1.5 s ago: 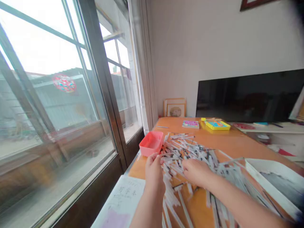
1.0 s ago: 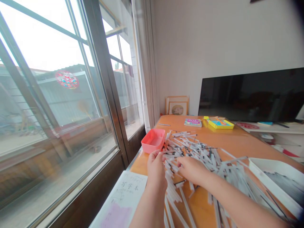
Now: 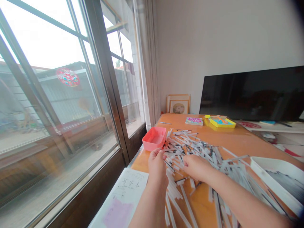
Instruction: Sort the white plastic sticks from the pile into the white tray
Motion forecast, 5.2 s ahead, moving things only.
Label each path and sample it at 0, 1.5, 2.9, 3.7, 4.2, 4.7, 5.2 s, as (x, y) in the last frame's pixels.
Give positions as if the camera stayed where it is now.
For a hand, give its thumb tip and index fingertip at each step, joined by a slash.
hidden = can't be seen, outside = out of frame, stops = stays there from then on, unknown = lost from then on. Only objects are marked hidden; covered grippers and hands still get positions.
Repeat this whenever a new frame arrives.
translucent white pen barrel: (166, 158) (166, 148) (195, 163) (188, 157) (173, 150) stops
thin pen refill: hidden (193, 177) (207, 142) hidden hidden hidden hidden
left hand: (163, 151)/(162, 150) (169, 148)/(171, 148) (199, 165)/(204, 167) (192, 159)/(196, 160) (176, 151)/(177, 151) stops
right hand: (186, 168)/(187, 168) (207, 183)/(200, 184) (205, 146)/(205, 146) (200, 153)/(195, 149) (203, 156)/(199, 157) (187, 150)/(185, 152) (186, 152)/(183, 152)

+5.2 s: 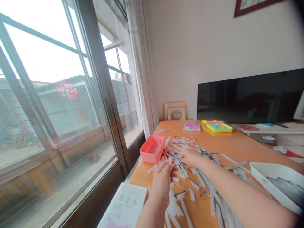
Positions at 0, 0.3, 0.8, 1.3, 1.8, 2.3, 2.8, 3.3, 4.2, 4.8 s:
translucent white pen barrel: (170, 162) (174, 164) (188, 169) (192, 172) (194, 173) (194, 174) (195, 174) (196, 175) stops
small pen tip: hidden (182, 158) (199, 164) (198, 164) (197, 167) hidden hidden hidden hidden hidden
left hand: (172, 165)/(175, 163) (177, 166)/(179, 165) (190, 174)/(189, 175) (195, 177)/(193, 177) (197, 180)/(196, 179) (198, 180)/(196, 179) (198, 180)/(197, 179) (200, 183)/(198, 181) (200, 182)/(199, 183) (200, 182)/(200, 184)
right hand: (185, 161)/(182, 162) (187, 162)/(185, 162) (205, 164)/(201, 162) (204, 166)/(201, 165) (202, 168)/(199, 167) (202, 170)/(198, 169) (200, 170)/(198, 170) (199, 170)/(207, 177) (200, 169)/(210, 179) (201, 170)/(211, 180)

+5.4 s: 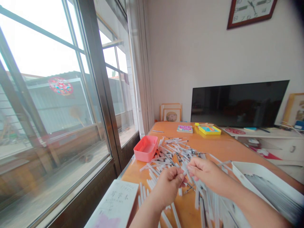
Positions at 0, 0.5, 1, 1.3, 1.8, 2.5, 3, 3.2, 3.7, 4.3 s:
translucent white pen barrel: (184, 172) (184, 171) (183, 170) (184, 171) (177, 168) (155, 160) (154, 159) (155, 159) (160, 162) (166, 163)
left hand: (186, 175)/(187, 181) (186, 174)/(187, 180) (186, 176)/(185, 178) (186, 173)/(187, 178) (181, 168)/(179, 170) (158, 158)/(157, 161) (157, 157)/(156, 161) (157, 157)/(156, 160) (162, 158)/(161, 162) (165, 158)/(165, 162)
right hand: (189, 167)/(192, 174) (189, 164)/(189, 170) (187, 166)/(191, 173) (187, 163)/(187, 168) (188, 162)/(185, 164) (180, 187)/(184, 190) (183, 182)/(185, 185) (180, 181)/(182, 184) (179, 178)/(181, 181) (181, 172)/(180, 175)

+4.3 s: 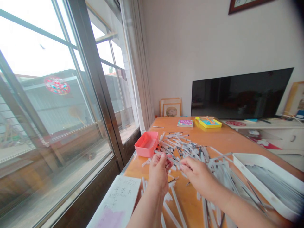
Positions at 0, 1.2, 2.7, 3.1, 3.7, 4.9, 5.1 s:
translucent white pen barrel: (166, 158) (178, 165) hidden hidden hidden hidden hidden
translucent white pen barrel: hidden hidden hidden hidden (153, 164) (161, 161) (163, 158)
left hand: (166, 153)/(166, 157) (175, 156)/(175, 160) (160, 152)/(158, 154) (152, 153)/(151, 154) (146, 156)/(143, 154) (164, 158)/(162, 159) (169, 157)/(170, 160)

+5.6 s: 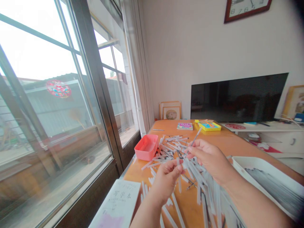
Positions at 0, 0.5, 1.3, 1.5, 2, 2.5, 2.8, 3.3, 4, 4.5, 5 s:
translucent white pen barrel: (178, 165) (183, 165) (166, 156) (165, 156) (166, 157) (175, 160) (180, 163) (183, 164) (183, 165) stops
thin pen refill: (194, 141) (188, 143) hidden hidden hidden hidden hidden hidden hidden hidden hidden
small pen tip: hidden hidden hidden hidden hidden (182, 152) (188, 156) (186, 159) hidden hidden hidden
left hand: (184, 166)/(187, 166) (188, 170)/(192, 169) (170, 158)/(171, 156) (169, 159)/(170, 156) (170, 159)/(171, 157) (178, 163)/(182, 160) (184, 167)/(188, 164) (185, 168)/(190, 165) (186, 170)/(193, 167) stops
right hand: (190, 147)/(189, 149) (184, 154)/(185, 157) (187, 155)/(185, 158) (183, 156)/(182, 159) (182, 158)/(181, 159) (184, 152)/(183, 152) (191, 158)/(189, 157) (189, 161)/(187, 162) (188, 163)/(185, 166) (189, 164)/(186, 166) (185, 158)/(194, 169)

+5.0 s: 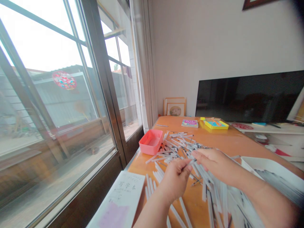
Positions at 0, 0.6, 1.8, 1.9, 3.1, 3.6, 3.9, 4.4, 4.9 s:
translucent white pen barrel: (191, 163) (190, 162) (189, 162) (189, 161) (189, 160) (177, 153) (161, 147) (154, 147) (152, 148)
left hand: (194, 166)/(200, 166) (194, 167)/(200, 170) (191, 167)/(196, 170) (190, 166)/(196, 169) (191, 165)/(195, 170) (180, 157)/(181, 160) (167, 150)/(167, 153) (160, 148)/(160, 153) (157, 148)/(158, 152)
right hand: (193, 154)/(201, 165) (193, 157)/(199, 164) (191, 154)/(200, 165) (192, 153)/(200, 164) (191, 151)/(199, 161) (196, 147)/(199, 157) (201, 153)/(199, 153) (196, 159)/(193, 161) (190, 165)/(186, 165)

